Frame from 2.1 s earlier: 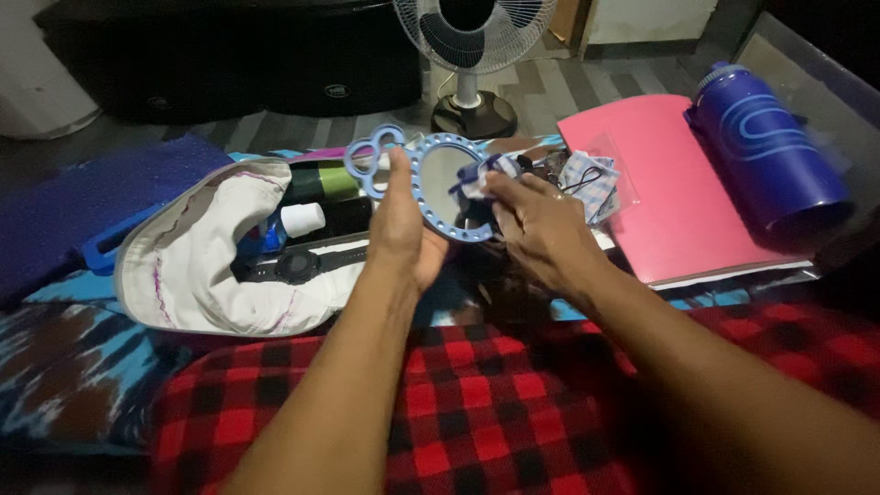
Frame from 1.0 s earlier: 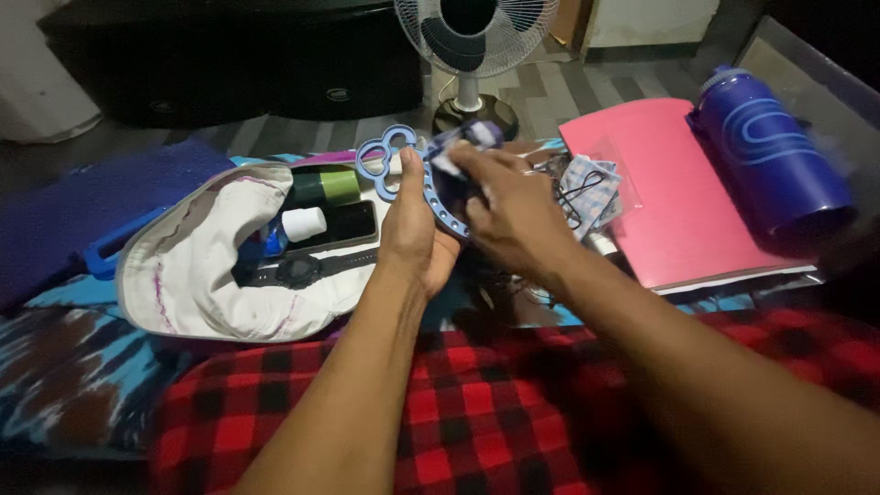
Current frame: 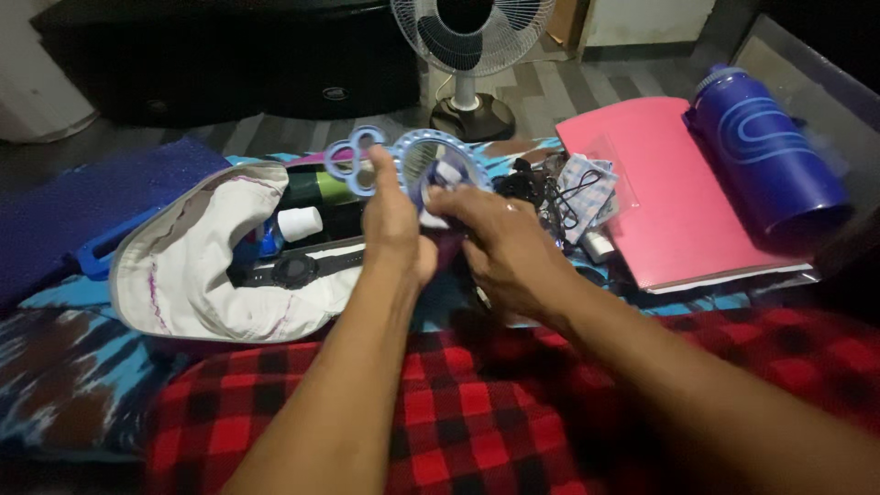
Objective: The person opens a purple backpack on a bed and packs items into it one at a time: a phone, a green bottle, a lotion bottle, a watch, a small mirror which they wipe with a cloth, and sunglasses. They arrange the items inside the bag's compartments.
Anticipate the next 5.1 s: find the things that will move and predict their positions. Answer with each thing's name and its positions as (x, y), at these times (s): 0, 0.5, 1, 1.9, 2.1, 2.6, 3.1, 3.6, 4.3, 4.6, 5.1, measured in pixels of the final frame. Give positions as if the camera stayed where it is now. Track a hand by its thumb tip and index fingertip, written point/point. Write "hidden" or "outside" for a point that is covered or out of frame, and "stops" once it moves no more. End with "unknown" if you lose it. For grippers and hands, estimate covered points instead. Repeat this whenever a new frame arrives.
blue-framed hand mirror: (437, 170) (433, 197) (406, 179) (459, 169) (433, 177) (429, 174) (450, 184) (426, 193) (439, 197) (454, 185) (431, 180)
navy and white wiping cloth: (443, 186) (448, 157) (422, 202) (489, 147) (453, 163) (436, 188) (435, 168) (460, 177) (471, 180) (436, 174) (467, 191)
left hand: (373, 152)/(432, 157) (384, 168)/(432, 157) (336, 161)/(392, 156) (443, 162)/(461, 198) (438, 181)/(430, 174) (388, 155)/(425, 160) (385, 168)/(450, 174) (361, 155)/(425, 145) (376, 167)/(434, 164) (386, 160)/(449, 164) (388, 140)/(428, 148)
right hand: (476, 238)/(436, 197) (468, 201)/(443, 158) (466, 254)/(417, 211) (482, 161)/(466, 133) (449, 193)/(441, 152) (460, 228)/(429, 189) (449, 216)/(420, 172) (475, 218)/(451, 177) (488, 220)/(466, 176) (440, 221)/(420, 172) (491, 228)/(467, 185)

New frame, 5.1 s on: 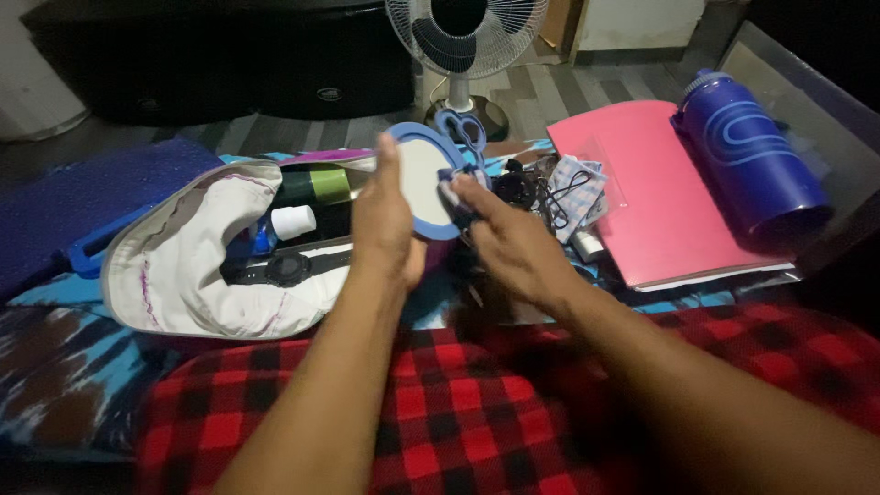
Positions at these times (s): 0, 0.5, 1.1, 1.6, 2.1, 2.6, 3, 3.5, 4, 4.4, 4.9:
blue-framed hand mirror: (424, 180) (464, 181) (447, 186) (441, 185) (433, 181) (414, 167) (428, 181) (412, 175) (414, 172) (418, 188) (421, 182)
navy and white wiping cloth: (459, 191) (483, 192) (511, 193) (449, 155) (465, 156) (444, 179) (437, 133) (457, 174) (421, 184) (457, 178) (428, 137)
left hand: (381, 140)/(422, 148) (509, 225)/(486, 173) (420, 177)/(435, 165) (393, 155)/(446, 149) (368, 152)/(426, 148) (338, 136)/(404, 123) (368, 146)/(431, 139) (340, 145)/(403, 141) (338, 148)/(403, 149) (347, 153)/(407, 150) (364, 150)/(424, 146)
right hand: (483, 228)/(460, 185) (494, 156)/(486, 162) (521, 147)/(504, 154) (451, 177)/(448, 154) (471, 194)/(451, 161) (469, 235)/(428, 188) (456, 203)/(413, 149) (486, 229)/(444, 177) (447, 267)/(403, 205) (475, 222)/(451, 168) (456, 216)/(410, 149)

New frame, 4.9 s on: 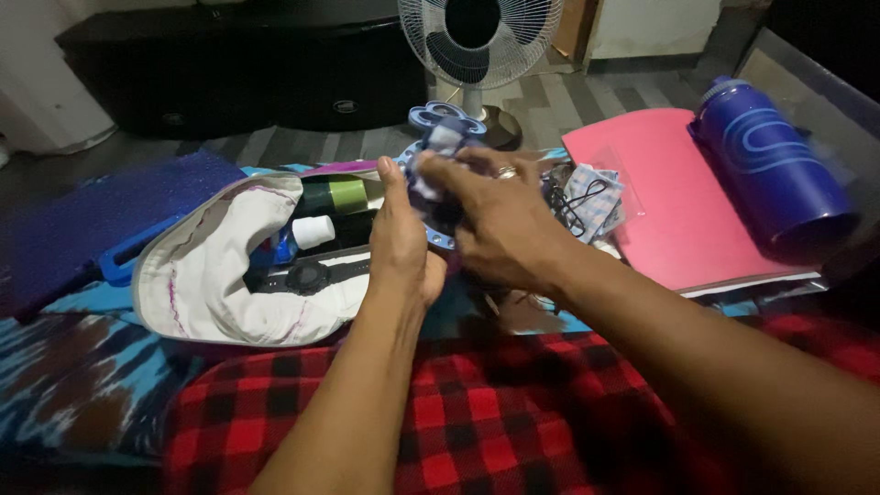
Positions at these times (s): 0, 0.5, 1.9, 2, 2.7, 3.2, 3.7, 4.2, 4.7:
blue-framed hand mirror: (433, 193) (423, 178) (449, 220) (446, 221) (419, 196) (449, 200) (434, 184) (435, 192) (452, 199)
navy and white wiping cloth: (440, 148) (428, 188) (462, 145) (447, 166) (532, 154) (452, 189) (462, 176) (468, 228) (555, 253)
left hand: (378, 162)/(436, 157) (350, 157)/(413, 158) (396, 184)/(435, 173) (413, 171)/(442, 166) (374, 169)/(407, 163) (408, 178)/(455, 174) (377, 151)/(431, 152) (376, 159)/(423, 161) (422, 179)/(428, 166)
right hand: (467, 225)/(423, 160) (458, 274)/(413, 209) (505, 141)/(491, 131) (505, 138)/(480, 144) (541, 140)/(539, 140) (464, 223)/(468, 191) (484, 215)/(471, 164) (499, 259)/(475, 212) (550, 184)/(567, 161)

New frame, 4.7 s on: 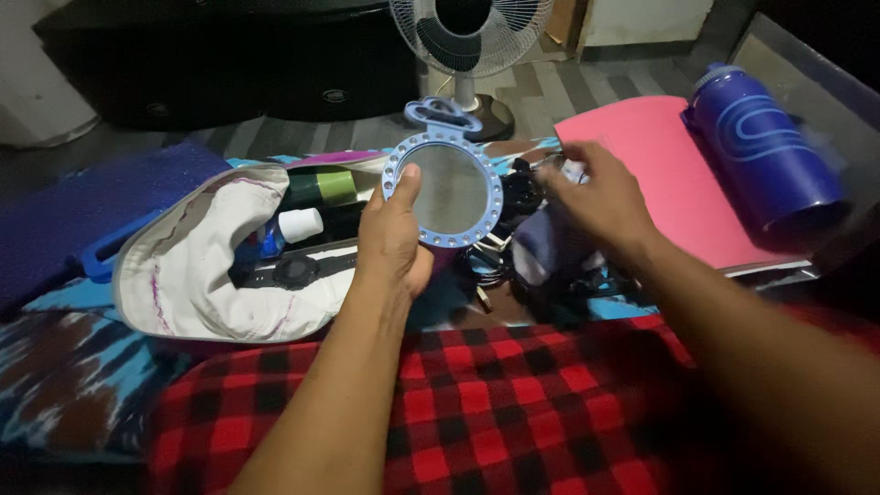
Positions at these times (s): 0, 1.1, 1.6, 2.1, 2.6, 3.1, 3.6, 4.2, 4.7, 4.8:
blue-framed hand mirror: (443, 190) (434, 216) (398, 204) (347, 225) (315, 237) (269, 278) (273, 288) stops
purple backpack with white lining: (282, 253) (282, 253) (282, 253) (289, 254) (298, 255) (284, 256) (292, 253) (304, 261) (304, 250) (304, 250)
left hand: (412, 169)/(419, 156) (405, 191)/(422, 186) (340, 204)/(349, 211) (268, 252)/(179, 206) (191, 241)/(184, 232) (180, 219)/(169, 217) (190, 230)/(184, 229) (235, 241)/(191, 220) (366, 205)/(309, 155) (396, 209)/(353, 160)
right hand: (544, 174)/(563, 151) (488, 143)/(483, 168) (457, 184)/(454, 188) (407, 206)/(402, 210) (370, 224)/(376, 220) (303, 287)/(299, 286) (314, 284)/(312, 291) (328, 263)/(340, 295) (455, 188)/(407, 204) (474, 176)/(425, 193)

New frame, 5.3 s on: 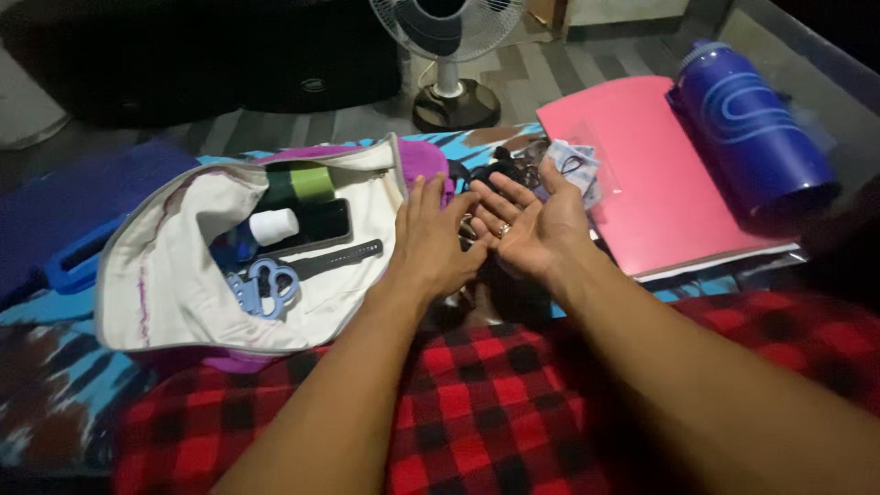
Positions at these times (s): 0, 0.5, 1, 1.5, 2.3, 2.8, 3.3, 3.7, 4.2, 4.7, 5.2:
navy and white wiping cloth: (520, 253) (520, 253) (520, 253) (520, 253) (520, 253) (520, 253) (520, 253) (520, 253) (520, 253) (521, 245) (523, 179)
white-framed sunglasses: hidden (486, 243) (499, 214) (493, 188) (491, 215) (464, 222) (437, 214) (453, 210) (456, 223) (438, 222) (432, 224)
coiled black cable: (473, 267) (473, 267) (486, 264) (500, 230) (505, 231) (497, 250) (489, 228) (487, 248) stops
left hand: (483, 244)/(471, 194) (474, 230)/(476, 222) (487, 210)/(487, 204) (482, 173)/(481, 168) (496, 183)/(490, 177) (472, 249)/(479, 194) (421, 183)/(449, 192) (428, 176)/(448, 173) (424, 196)/(437, 198) (410, 184)/(429, 185) (408, 172)/(441, 180)
right hand: (550, 160)/(493, 177) (573, 178)/(538, 193) (532, 206)/(520, 201) (514, 197)/(501, 202) (519, 199)/(502, 204) (507, 229)/(504, 212) (500, 190)/(502, 189) (472, 171)/(465, 184) (477, 184)/(464, 196) (538, 232)/(553, 195) (536, 162)/(534, 162)

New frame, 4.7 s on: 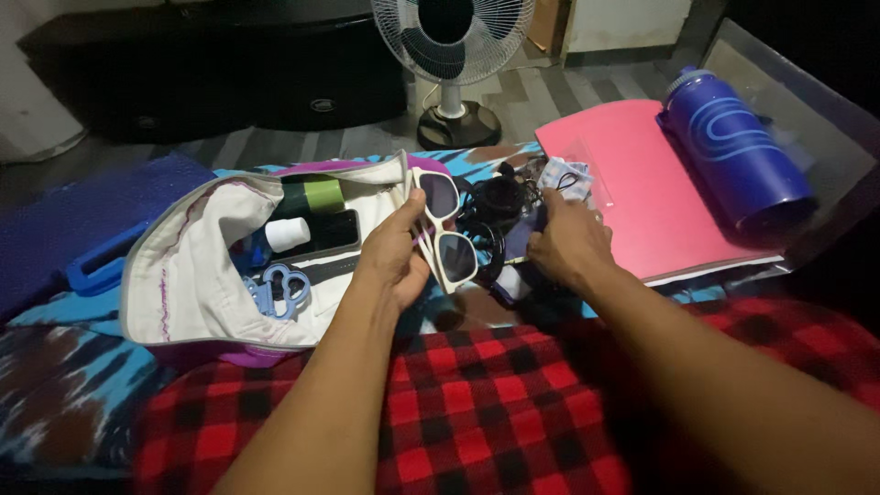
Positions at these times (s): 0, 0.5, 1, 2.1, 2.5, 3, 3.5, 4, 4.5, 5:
navy and white wiping cloth: (520, 252) (520, 188) (449, 178) (456, 170) (415, 172) (426, 192) (440, 212) (423, 217) (419, 213) (442, 203)
white-framed sunglasses: (443, 228) (437, 230) (447, 223) (447, 212) (419, 221) (409, 196) (413, 202) (399, 189) (401, 188) (424, 193)
left hand: (417, 193)/(434, 195) (416, 182)/(446, 190) (424, 185)/(455, 191) (423, 172)/(452, 180) (404, 166)/(429, 174) (384, 158)/(417, 167) (380, 164)/(414, 168) (369, 148)/(403, 152) (373, 148)/(408, 159) (399, 156)/(427, 164)
right hand: (536, 239)/(550, 205) (533, 173)/(532, 173) (455, 199)/(448, 173) (458, 183)/(459, 184) (424, 219)/(414, 180) (431, 218)/(423, 200) (443, 243)/(436, 218) (439, 257)/(425, 228) (423, 246)/(411, 219) (437, 216)/(435, 206)

